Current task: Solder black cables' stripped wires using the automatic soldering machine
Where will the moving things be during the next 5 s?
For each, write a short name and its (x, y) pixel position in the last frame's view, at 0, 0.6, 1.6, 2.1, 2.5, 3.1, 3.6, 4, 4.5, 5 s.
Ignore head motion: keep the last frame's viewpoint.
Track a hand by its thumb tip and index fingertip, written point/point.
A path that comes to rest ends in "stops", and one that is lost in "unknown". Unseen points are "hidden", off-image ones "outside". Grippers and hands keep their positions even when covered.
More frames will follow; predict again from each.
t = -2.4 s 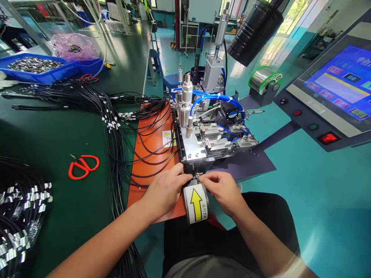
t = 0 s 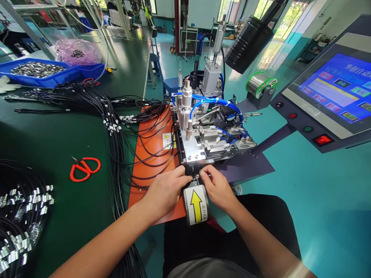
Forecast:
black cable with stripped wires: hidden hidden hidden hidden (139, 205) (189, 199) (187, 199) (180, 208) (186, 204) (200, 190)
black cable with stripped wires: hidden hidden hidden hidden hidden (184, 226) (182, 228) (178, 222) (175, 241) (182, 240)
black cable with stripped wires: hidden hidden hidden hidden hidden (187, 227) (186, 229) (183, 225) (180, 243) (186, 242)
left hand: (181, 184)/(191, 182) (181, 182)/(184, 183) (180, 210)/(191, 210) (190, 217)/(200, 215) (201, 210)/(211, 200) (175, 210)/(178, 203) (166, 194)/(179, 194) (152, 192)/(161, 197) (180, 199)/(176, 197) (195, 204)/(193, 196)

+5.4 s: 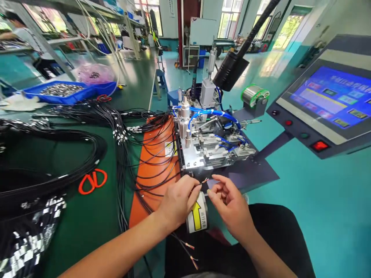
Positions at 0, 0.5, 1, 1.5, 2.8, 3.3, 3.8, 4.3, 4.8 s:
right hand: (210, 191)/(212, 178) (211, 195)/(210, 180) (207, 201)/(206, 180) (207, 201)/(206, 181) (205, 185)/(205, 186) (203, 183)/(204, 185) (202, 183)/(202, 185) (204, 183)/(204, 185) (201, 182)/(201, 185)

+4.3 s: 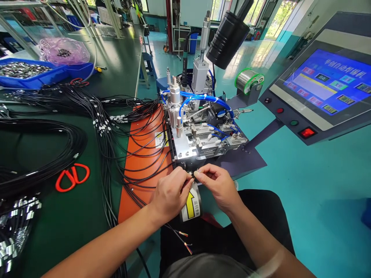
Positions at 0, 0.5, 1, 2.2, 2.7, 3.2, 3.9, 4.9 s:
left hand: (191, 182)/(189, 184) (190, 180)/(188, 183) (190, 179)/(189, 182) (186, 180)/(188, 180) (186, 179)/(188, 179) (177, 179)/(185, 175) (176, 180)/(185, 175) (174, 181)/(185, 177)

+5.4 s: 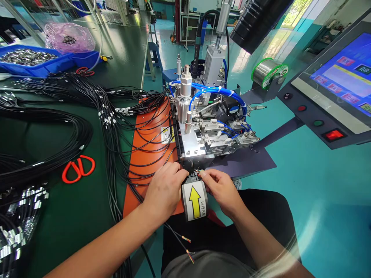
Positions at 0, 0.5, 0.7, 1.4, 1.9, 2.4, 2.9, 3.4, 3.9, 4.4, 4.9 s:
black cable with stripped wires: (180, 242) (180, 243) (180, 242) (180, 242) (180, 242) (180, 242) (180, 242) (176, 220) (191, 192) (202, 176) (201, 176)
left hand: (182, 177)/(186, 179) (180, 176)/(186, 179) (180, 175)/(186, 180) (180, 176)/(187, 180) (181, 175)/(187, 180) (181, 176)/(187, 179) (180, 178)/(184, 179) (179, 186)/(181, 184) (188, 182)/(197, 174) (196, 181)/(198, 182) (195, 181)/(193, 184)
right hand: (202, 172)/(199, 180) (200, 176)/(200, 182) (202, 172)/(203, 180) (204, 172)/(203, 179) (204, 169)/(197, 168) (201, 169)/(201, 174) (201, 167)/(202, 175) (167, 251)/(175, 237) (193, 200)/(192, 206) (209, 184)/(209, 171) (214, 181)/(212, 171)

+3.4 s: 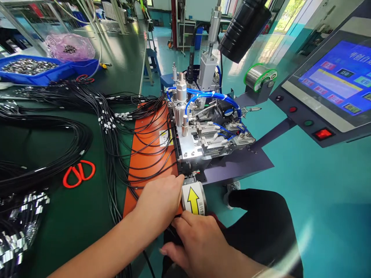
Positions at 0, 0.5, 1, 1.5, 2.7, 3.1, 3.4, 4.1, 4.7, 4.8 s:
black cable with stripped wires: (176, 221) (190, 192) (200, 177) stops
left hand: (178, 187)/(181, 186) (187, 183)/(196, 175) (195, 182)/(197, 182) (194, 182)/(192, 185) stops
right hand: (167, 251)/(176, 237) (192, 200)/(191, 206) (207, 185)/(207, 171) (212, 181)/(210, 172) (211, 190)/(206, 173) (208, 182)/(205, 181) (206, 177)/(205, 180) (209, 169)/(208, 175) (204, 174)/(203, 178) (204, 174)/(204, 177)

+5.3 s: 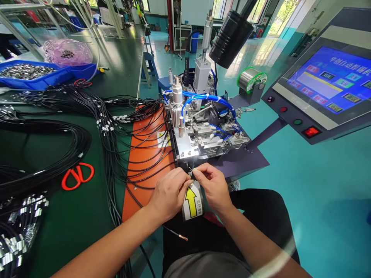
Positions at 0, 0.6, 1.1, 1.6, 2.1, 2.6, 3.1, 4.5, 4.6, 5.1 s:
black cable with stripped wires: (173, 231) (173, 231) (173, 232) (173, 232) (173, 231) (173, 231) (171, 235) (170, 238) stops
left hand: (190, 181)/(188, 188) (188, 180)/(187, 185) (188, 179)/(187, 185) (188, 180)/(186, 186) (188, 180)/(186, 187) (188, 180)/(186, 186) (185, 177)/(188, 178) (178, 178)/(186, 176) stops
right hand: (195, 172)/(195, 175) (201, 167)/(200, 172) (199, 167)/(198, 174) (197, 172)/(198, 174) (192, 170)/(194, 174) (203, 165)/(202, 171) (198, 167)/(200, 175) (196, 168)/(196, 175) (196, 168)/(196, 175) (197, 172)/(196, 180)

